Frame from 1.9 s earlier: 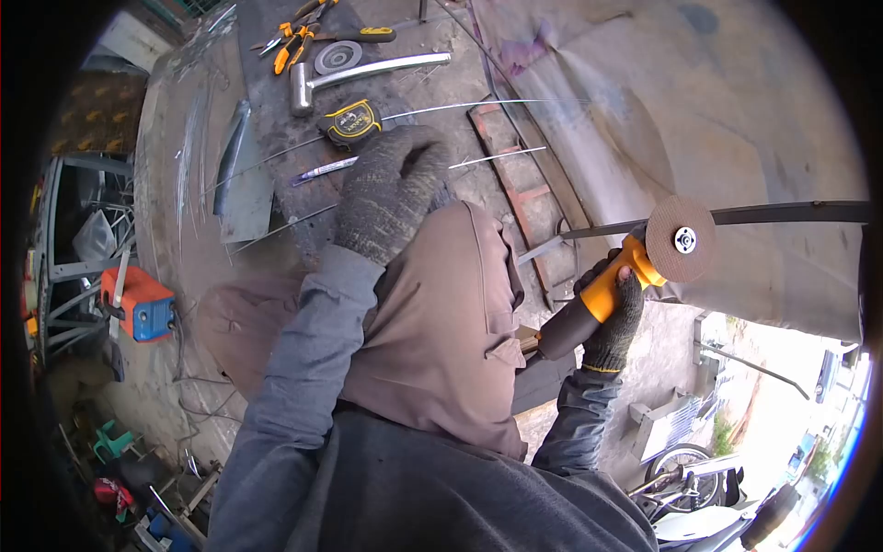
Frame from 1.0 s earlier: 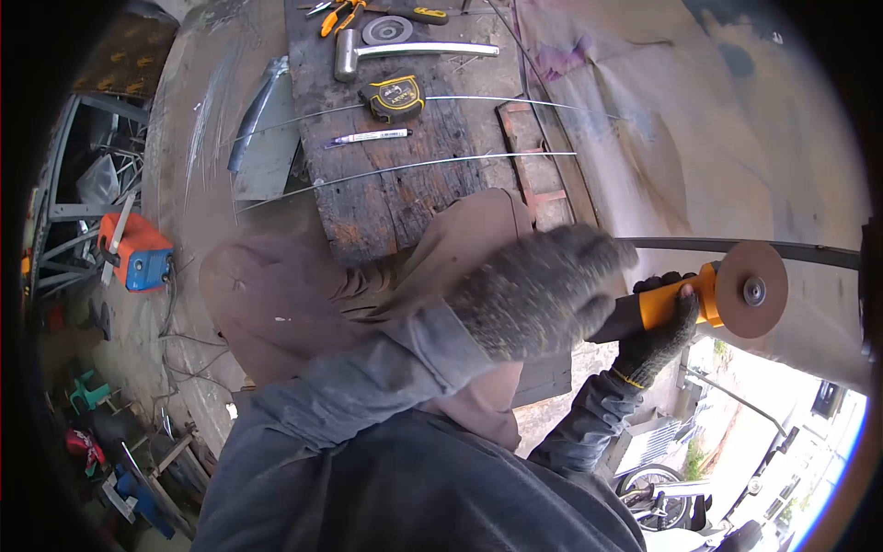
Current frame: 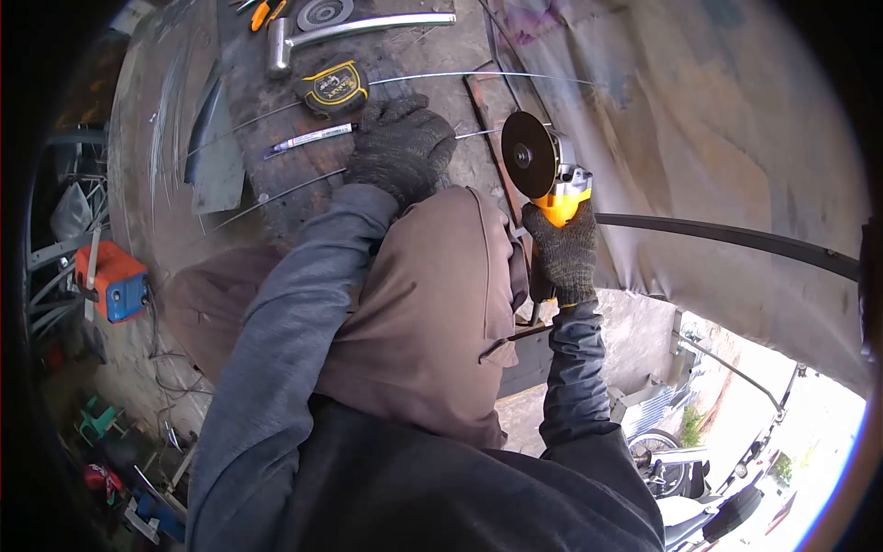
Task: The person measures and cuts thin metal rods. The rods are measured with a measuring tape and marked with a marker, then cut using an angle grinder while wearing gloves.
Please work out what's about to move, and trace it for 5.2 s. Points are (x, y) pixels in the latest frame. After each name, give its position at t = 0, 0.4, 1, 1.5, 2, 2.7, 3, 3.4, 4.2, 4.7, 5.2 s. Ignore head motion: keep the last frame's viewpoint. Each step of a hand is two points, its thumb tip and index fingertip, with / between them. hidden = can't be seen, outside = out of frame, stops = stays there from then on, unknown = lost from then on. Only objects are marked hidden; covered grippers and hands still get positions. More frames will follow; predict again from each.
orange angle grinder: (555, 196) (538, 183) (536, 184) (534, 184) (535, 187) (535, 180) (535, 188) (536, 190) (536, 189) (541, 193) (569, 226)
thin metal rod: (379, 157) (373, 160) (370, 161) (369, 161) (369, 162) (368, 163) (367, 162) (365, 164) (341, 173) (329, 176) (323, 178)
left hand: (444, 146)/(443, 133) (446, 147)/(444, 134) (444, 146)/(443, 134) (449, 144)/(445, 136) (443, 146)/(443, 134) (445, 147)/(441, 136) (446, 147)/(443, 135) (445, 148)/(442, 136) (445, 149)/(443, 136) (445, 149)/(442, 137) (234, 202)/(230, 177)
right hand: (528, 210)/(558, 189) (510, 201)/(542, 182) (509, 199)/(543, 181) (509, 204)/(542, 184) (510, 204)/(543, 186) (506, 195)/(539, 178) (507, 203)/(542, 186) (506, 206)/(543, 187) (508, 203)/(546, 187) (512, 207)/(546, 187) (539, 238)/(571, 223)

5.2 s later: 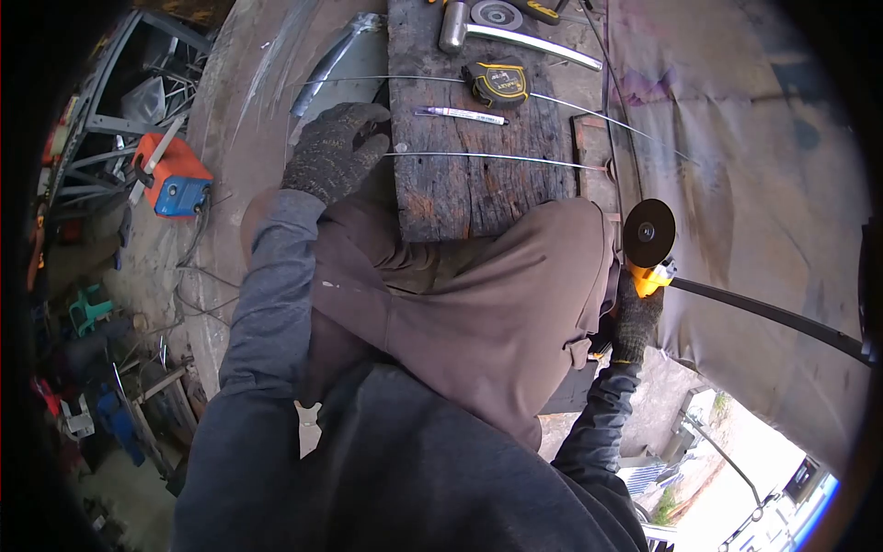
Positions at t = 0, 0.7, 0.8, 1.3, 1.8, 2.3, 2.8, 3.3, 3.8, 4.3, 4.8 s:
orange angle grinder: (646, 270) (640, 284) (639, 282) (632, 259) (619, 239) (617, 236) (619, 236) (618, 234) (617, 236) (634, 260) (691, 247)
thin metal rod: (462, 155) (556, 169) (574, 178) (581, 175) (577, 172) (574, 172) (574, 173) (572, 172) (534, 165) (513, 165) (485, 163)
left hand: (379, 138)/(381, 115) (472, 166)/(469, 152) (498, 172)/(495, 157) (518, 166)/(518, 154) (512, 166)/(509, 155) (510, 167)/(507, 154) (510, 168)/(508, 155) (513, 165)/(510, 155) (511, 166)/(509, 155) (481, 169)/(477, 157) (606, 205)/(615, 192)
right hand: (621, 273)/(646, 270) (616, 286)/(636, 281) (618, 285)/(633, 281) (608, 263)/(632, 255) (598, 245)/(625, 241) (595, 242)/(621, 239) (596, 240)/(622, 239) (595, 239)/(623, 237) (592, 240)/(623, 238) (611, 260)/(628, 256) (683, 238)/(675, 237)

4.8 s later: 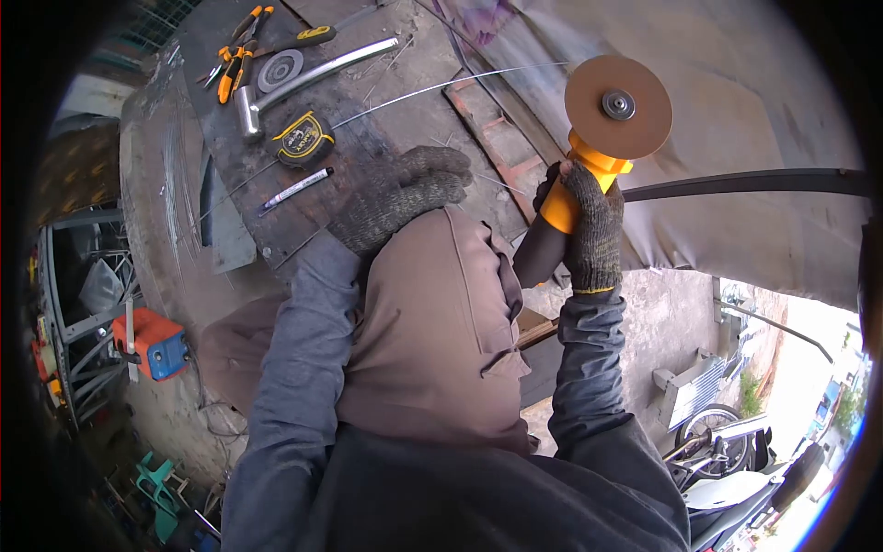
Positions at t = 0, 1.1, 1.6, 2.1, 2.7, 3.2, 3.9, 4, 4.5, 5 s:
orange angle grinder: (586, 168) (577, 117) (582, 116) (533, 213) (482, 212) (487, 214) (489, 223) stops
thin metal rod: (306, 243) (306, 243) (306, 243) (368, 195) (368, 199) (370, 196) (369, 198) (370, 198) (369, 199) (370, 205)
left hand: (449, 191)/(460, 166) (493, 184)/(499, 175) (491, 175)/(492, 166) (352, 211)/(344, 196) stops
right hand: (567, 167)/(564, 167) (556, 100)/(565, 99) (561, 93)/(575, 92) (517, 214)/(522, 213) (477, 212)/(477, 219) (481, 239)/(489, 228) (477, 235)/(500, 221) (478, 235)/(503, 219) (523, 197)/(526, 194) (488, 163)/(493, 163)

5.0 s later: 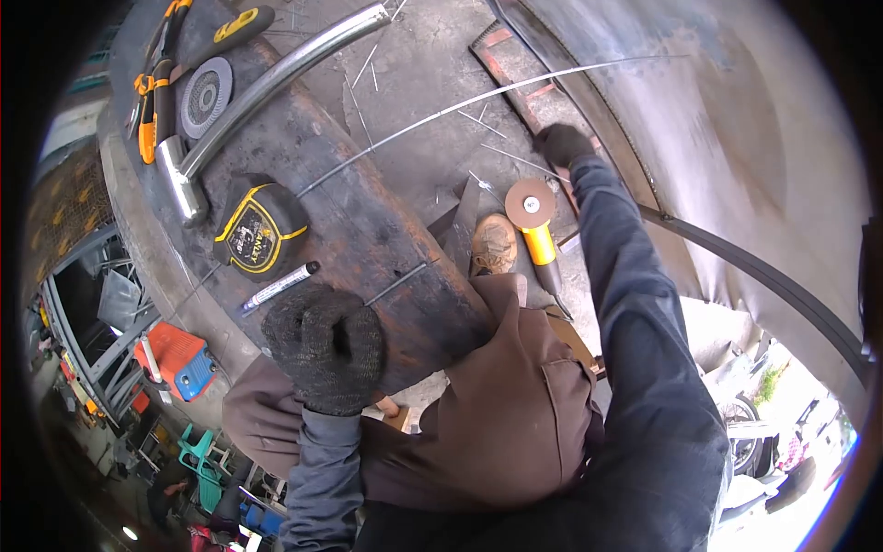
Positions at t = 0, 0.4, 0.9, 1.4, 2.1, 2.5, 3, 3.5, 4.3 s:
black and yellow tape measure: (261, 229) (261, 229) (261, 229) (261, 229) (261, 229) (261, 229) (261, 229) (261, 229) (246, 241)
thin metal rod: (382, 294) (382, 294) (371, 298) (309, 411) (289, 388) (177, 382) (160, 295) (186, 274) (203, 298)
long thin metal rod: (366, 152) (366, 152) (366, 152) (366, 152) (366, 152) (366, 152) (366, 152) (366, 152) (268, 209)
short thin metal rod: hidden hidden (501, 132) (323, 394) (304, 339) (190, 361) (185, 246) (201, 228) (193, 284)
left hand: (357, 314)/(346, 302) (358, 314)/(346, 305) (353, 316)/(343, 305) (245, 365)/(221, 357) (285, 384)/(269, 360) (207, 374)/(195, 352) (161, 280)/(151, 260) (179, 282)/(172, 262) (207, 291)/(179, 264)
right hand: (535, 147)/(540, 143) (539, 148)/(542, 140) (549, 155)/(553, 153) (438, 395)/(406, 374) (357, 333)/(331, 313) (261, 367)/(222, 343) (207, 242)/(193, 213) (191, 124)/(195, 99) (262, 292)/(207, 222)

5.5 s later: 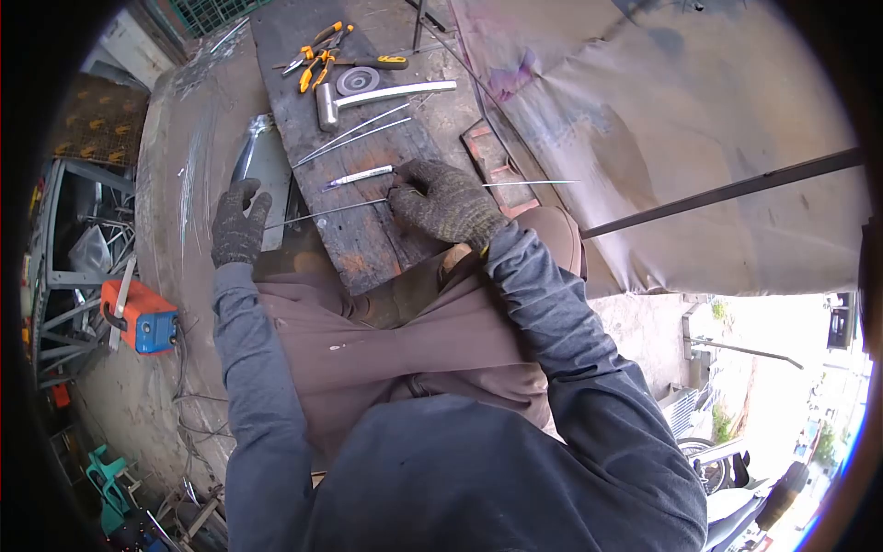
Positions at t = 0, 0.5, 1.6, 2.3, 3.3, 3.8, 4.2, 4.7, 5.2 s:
black and yellow tape measure: (411, 193) (380, 232) (371, 223) (364, 221) (536, 206) (577, 213) (599, 222) (596, 217) (598, 224)
long thin metal rod: (384, 200) (353, 206) (335, 213) (334, 210) (406, 202) (411, 202) (408, 202) (413, 202) (389, 202)
left hand: (264, 198)/(253, 183) (367, 226)/(367, 215) (252, 236)/(253, 239) (244, 229)/(253, 227) (241, 230)/(247, 227) (220, 222)/(225, 218) stops
right hand: (397, 200)/(404, 188) (368, 261)/(357, 200) (360, 226)/(360, 207) (347, 226)/(353, 214) (513, 167)/(524, 172) (553, 193)/(560, 191) (579, 196)/(584, 205) (582, 194)/(588, 200) (583, 196)/(591, 209)

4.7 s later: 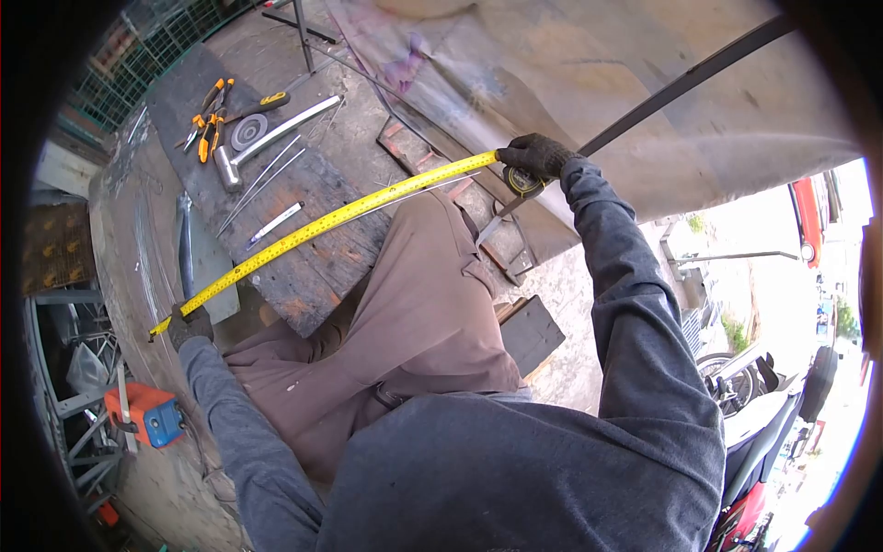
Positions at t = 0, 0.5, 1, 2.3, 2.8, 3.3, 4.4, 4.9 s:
black and yellow tape measure: (521, 177) (522, 184) (430, 186) (325, 230) (327, 223) (348, 221) stops
long thin metal rod: (342, 224) (321, 231) (299, 243) (259, 264) (261, 260) (264, 258) (289, 244) (290, 245)
left hand: (172, 305)/(177, 299) (176, 305)/(180, 300) (203, 303)/(207, 299) (191, 322)/(193, 315) (192, 318)/(195, 313) stops
right hand: (497, 159)/(509, 162) (499, 160)/(515, 170) (400, 181)/(400, 169) (318, 219)/(320, 213) (315, 215)/(313, 209) (318, 215)/(323, 207) (323, 216)/(329, 200) (322, 217)/(332, 201)

